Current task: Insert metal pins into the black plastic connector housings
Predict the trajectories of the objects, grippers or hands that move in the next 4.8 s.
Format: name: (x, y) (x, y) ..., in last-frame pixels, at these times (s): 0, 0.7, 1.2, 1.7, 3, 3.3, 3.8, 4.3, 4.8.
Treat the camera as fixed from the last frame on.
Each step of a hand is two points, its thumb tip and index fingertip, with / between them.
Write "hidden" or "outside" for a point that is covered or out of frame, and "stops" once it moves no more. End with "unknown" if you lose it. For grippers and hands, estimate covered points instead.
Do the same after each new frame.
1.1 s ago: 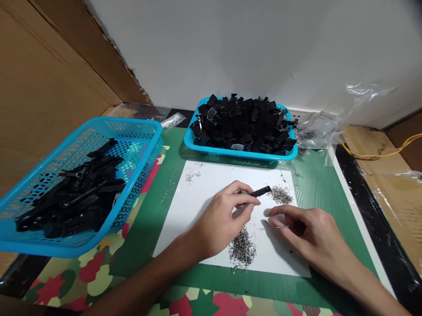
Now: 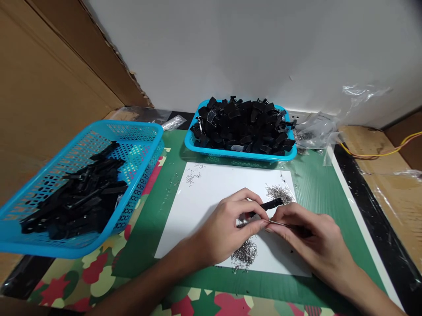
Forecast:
black plastic connector housing: (266, 206) (266, 203) (261, 207) (261, 198) (265, 207) (265, 218) (265, 221) stops
thin metal rod tool: (284, 224) (288, 204) (276, 216) (270, 215) (291, 201) (288, 207) (285, 208) (304, 204) (301, 204)
left hand: (267, 223)/(270, 225) (274, 223)/(276, 222) (276, 223)/(269, 226) (263, 216)/(264, 218) (267, 217)/(271, 204) (272, 232)/(274, 218) (276, 238)/(276, 217) (275, 242)/(276, 222) (271, 240)/(274, 226)
right hand: (273, 227)/(275, 229) (283, 204)/(280, 204) (281, 218)/(269, 204) (271, 219)/(263, 204) (287, 203)/(287, 210) (281, 207)/(280, 214) (281, 211)/(279, 214) (295, 205)/(289, 203) (296, 201)/(294, 208)

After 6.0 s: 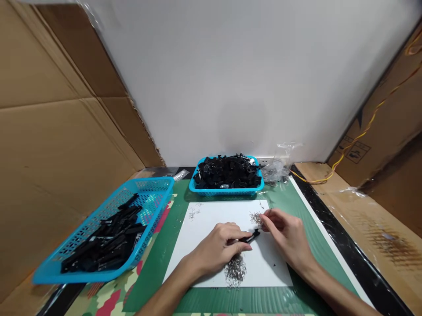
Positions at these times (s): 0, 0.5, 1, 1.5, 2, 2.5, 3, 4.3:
black plastic connector housing: (249, 237) (207, 179) (205, 176) hidden hidden hidden hidden hidden
thin metal rod tool: (265, 216) (273, 213) (270, 215) (270, 215) (249, 240) (247, 247) (251, 246) (258, 231)
left hand: (252, 245)/(256, 239) (204, 178)/(205, 181) (208, 180)/(212, 178) (199, 186)/(199, 174) (188, 199)/(192, 200) (127, 208)/(132, 209) (143, 204)/(139, 198) (252, 235)/(249, 242)
right hand: (262, 215)/(263, 224) (268, 216)/(268, 224) (265, 219)/(266, 227) (266, 219)/(267, 225) (247, 243)/(246, 248) (247, 247)/(245, 253) (251, 246)/(255, 254) (253, 236)/(254, 240)

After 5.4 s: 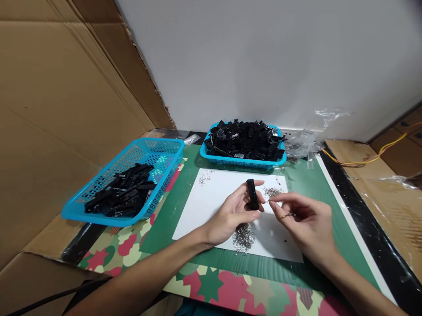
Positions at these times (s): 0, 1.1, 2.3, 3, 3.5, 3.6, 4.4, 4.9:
black plastic connector housing: (253, 194) (262, 198) (264, 200) (267, 206) (267, 211) (267, 211) (269, 214) (267, 215)
thin metal rod tool: (286, 216) (278, 232) (282, 227) (276, 216) (273, 211) (276, 206) (278, 195) (278, 200)
left hand: (265, 212)/(267, 184) (266, 203)/(271, 199) (264, 201)/(272, 203) (263, 206)/(267, 194) (262, 214)/(264, 208) (262, 215)/(264, 209) (264, 219)/(270, 215) (265, 220)/(270, 214)
right hand: (271, 204)/(270, 204) (272, 216)/(264, 217) (278, 213)/(263, 208) (277, 206)/(270, 209) (270, 212)/(266, 218) (275, 208)/(268, 214) (270, 202)/(272, 208) (270, 206)/(271, 213)

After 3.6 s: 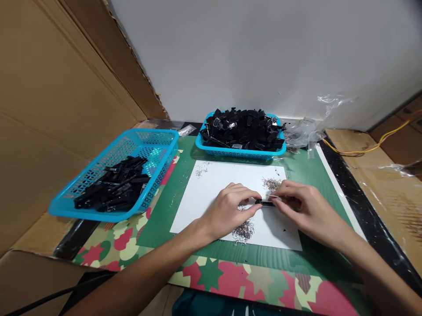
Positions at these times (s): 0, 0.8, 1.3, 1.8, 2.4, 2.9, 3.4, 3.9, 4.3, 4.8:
black plastic connector housing: (266, 203) (268, 206) (265, 206) (254, 179) (241, 173) (243, 168) (248, 171) (248, 175) (253, 178) (258, 184)
thin metal rod tool: (275, 197) (277, 186) (277, 191) (274, 190) (260, 210) (287, 184) (268, 185) (264, 186) (264, 191) (267, 195)
left hand: (261, 206)/(262, 201) (262, 211)/(269, 207) (264, 211)/(268, 205) (248, 181)/(246, 173) (247, 179)/(245, 174) (245, 179)/(246, 180) (250, 183)/(253, 186) (249, 185)/(254, 188) (255, 191)/(258, 193) (260, 194)/(259, 199)
right hand: (273, 199)/(267, 205) (269, 194)/(271, 199) (269, 197)/(270, 205) (270, 195)/(265, 201) (260, 210)/(249, 215) (283, 184)/(281, 188) (266, 185)/(262, 187) (261, 188)/(259, 190) (261, 191)/(260, 195) (260, 196)/(259, 198)

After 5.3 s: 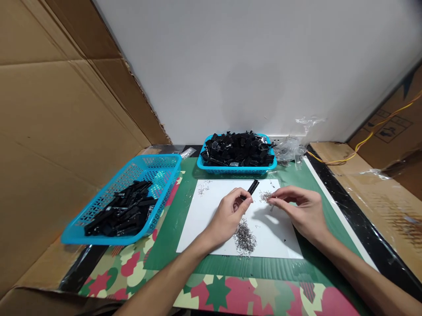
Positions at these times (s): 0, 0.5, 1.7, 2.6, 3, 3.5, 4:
black plastic connector housing: (251, 190) (251, 191) (260, 208) (262, 216) stops
thin metal rod tool: (273, 206) (271, 209) (278, 199) (275, 210) (273, 213) (284, 196) (276, 198)
left hand: (253, 198)/(252, 205) (254, 199)/(253, 204) (259, 213)/(261, 206) (261, 220)/(266, 221) stops
right hand: (270, 199)/(271, 199) (266, 213)/(268, 213) (275, 200)/(278, 209) (275, 212)/(274, 219) (274, 213)/(273, 220) (283, 193)/(277, 193) (271, 199)/(277, 204)

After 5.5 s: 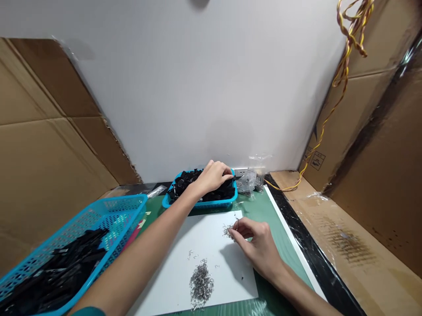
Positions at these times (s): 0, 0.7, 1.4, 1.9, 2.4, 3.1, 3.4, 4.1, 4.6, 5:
black plastic connector housing: hidden hidden hidden hidden (113, 201) (211, 241) (209, 242) (215, 246) (214, 248) (213, 245)
thin metal rod tool: (235, 225) (240, 223) (224, 267) (223, 270) (224, 256) (236, 237) (233, 239) (232, 245) (229, 251) (226, 244)
left hand: (235, 174)/(232, 178) (214, 176)/(218, 179) (100, 231)/(105, 232) (104, 243)/(99, 244) (122, 198)/(118, 197) (211, 238)/(215, 236) (207, 233)/(213, 235) (218, 248)/(222, 253) (222, 254)/(224, 257) (220, 250)/(223, 251)
right hand: (231, 230)/(232, 237) (238, 228)/(236, 234) (223, 271)/(222, 281) (224, 275)/(223, 282) (225, 256)/(231, 268) (229, 238)/(232, 236) (227, 239)/(228, 243) (224, 245)/(228, 236) (222, 252)/(226, 247) (222, 249)/(224, 252)

